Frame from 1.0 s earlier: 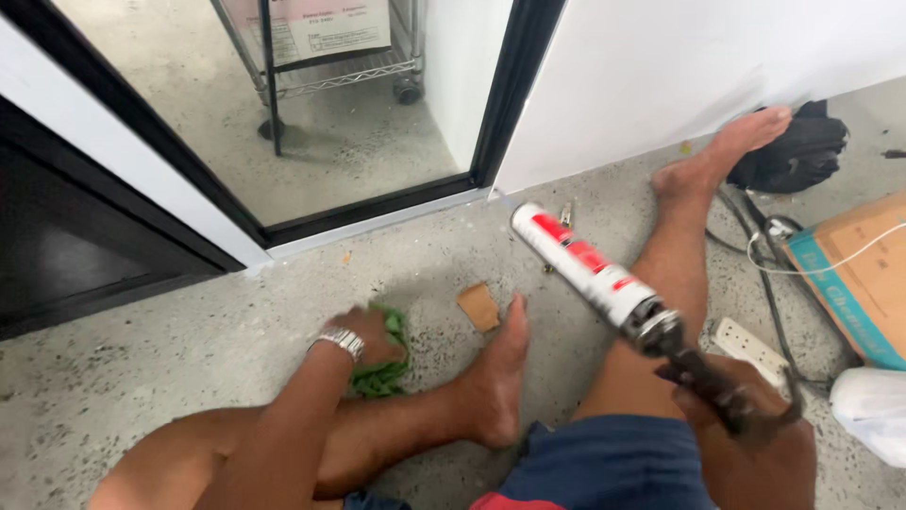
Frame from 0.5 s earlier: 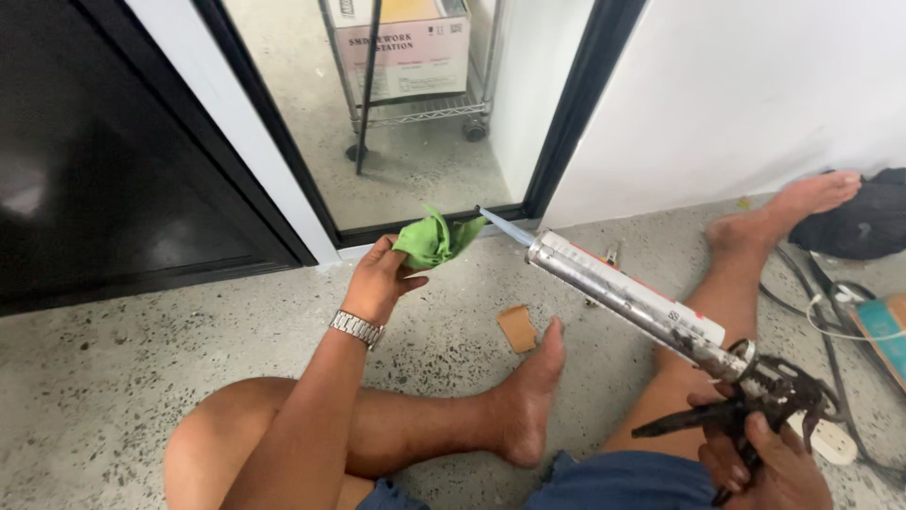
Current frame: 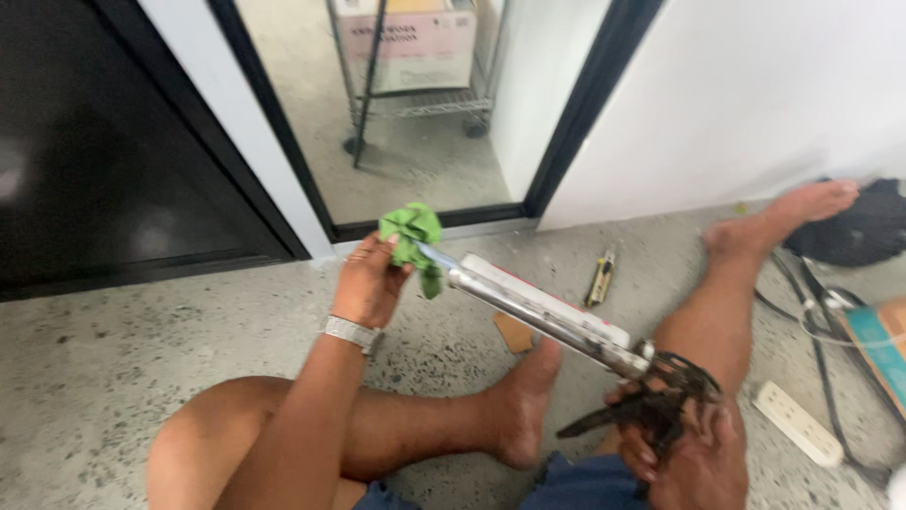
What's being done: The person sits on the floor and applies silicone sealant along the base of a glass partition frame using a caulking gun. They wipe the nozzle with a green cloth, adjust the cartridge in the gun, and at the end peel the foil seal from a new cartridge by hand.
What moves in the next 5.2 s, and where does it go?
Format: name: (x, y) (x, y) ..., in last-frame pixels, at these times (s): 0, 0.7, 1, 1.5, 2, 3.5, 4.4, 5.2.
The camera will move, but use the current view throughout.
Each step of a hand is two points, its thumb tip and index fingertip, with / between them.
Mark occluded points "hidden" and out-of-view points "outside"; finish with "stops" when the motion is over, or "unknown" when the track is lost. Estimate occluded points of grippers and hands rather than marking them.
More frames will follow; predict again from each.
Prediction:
green cloth: (413, 238) (382, 297) (381, 303) (381, 302) (381, 302) (433, 274) (418, 350) (418, 350)
metal caulking gun: (648, 371) (557, 362) (553, 355) (553, 355) (553, 355) (553, 355) (585, 357) (546, 316)
white and red sealant cartridge: (541, 305) (479, 325) (482, 322) (482, 322) (482, 322) (482, 322) (473, 329) (484, 279)
left hand: (393, 237)/(400, 231) (369, 292)/(370, 294) (368, 296)/(369, 300) (370, 296)/(371, 300) (368, 297)/(370, 304) (413, 277)/(424, 269) (605, 357)/(617, 327) (613, 483)/(649, 401)
right hand: (720, 404)/(648, 383) (580, 374)/(597, 374) (539, 267)/(522, 220) (539, 256)/(522, 211) (530, 259)/(525, 211) (435, 361)/(433, 284) (597, 388)/(574, 394) (595, 365)/(569, 356)

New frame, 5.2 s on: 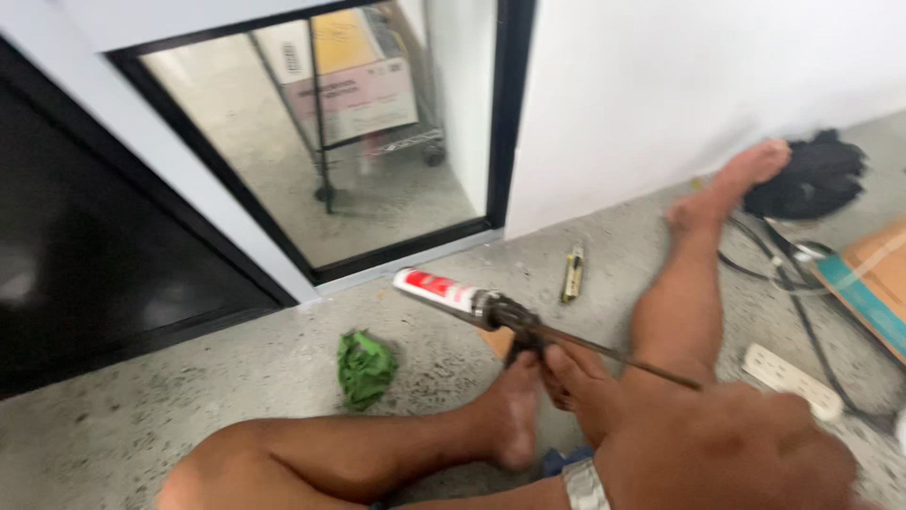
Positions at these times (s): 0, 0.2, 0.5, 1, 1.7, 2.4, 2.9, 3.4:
metal caulking gun: (507, 315) (577, 336) (559, 332) (567, 341) (620, 356) (794, 415) (764, 322) (764, 322)
white and red sealant cartridge: (440, 290) (452, 288) (500, 326) (484, 278) (781, 220) (556, 195) (532, 218) (474, 237)
left hand: (570, 452)/(593, 371) (575, 409)/(578, 298) (513, 377)/(524, 306) (517, 316)/(500, 255) (779, 270)/(768, 148) (587, 227)/(567, 163) (550, 249)/(536, 187) (497, 266)/(478, 189)
right hand: (553, 350)/(532, 347) (637, 332)/(609, 331) (650, 342)/(617, 351) (656, 365)/(625, 388) (688, 388)/(664, 408) (830, 485)/(785, 467) (693, 364)/(706, 368) (486, 270)/(487, 208)

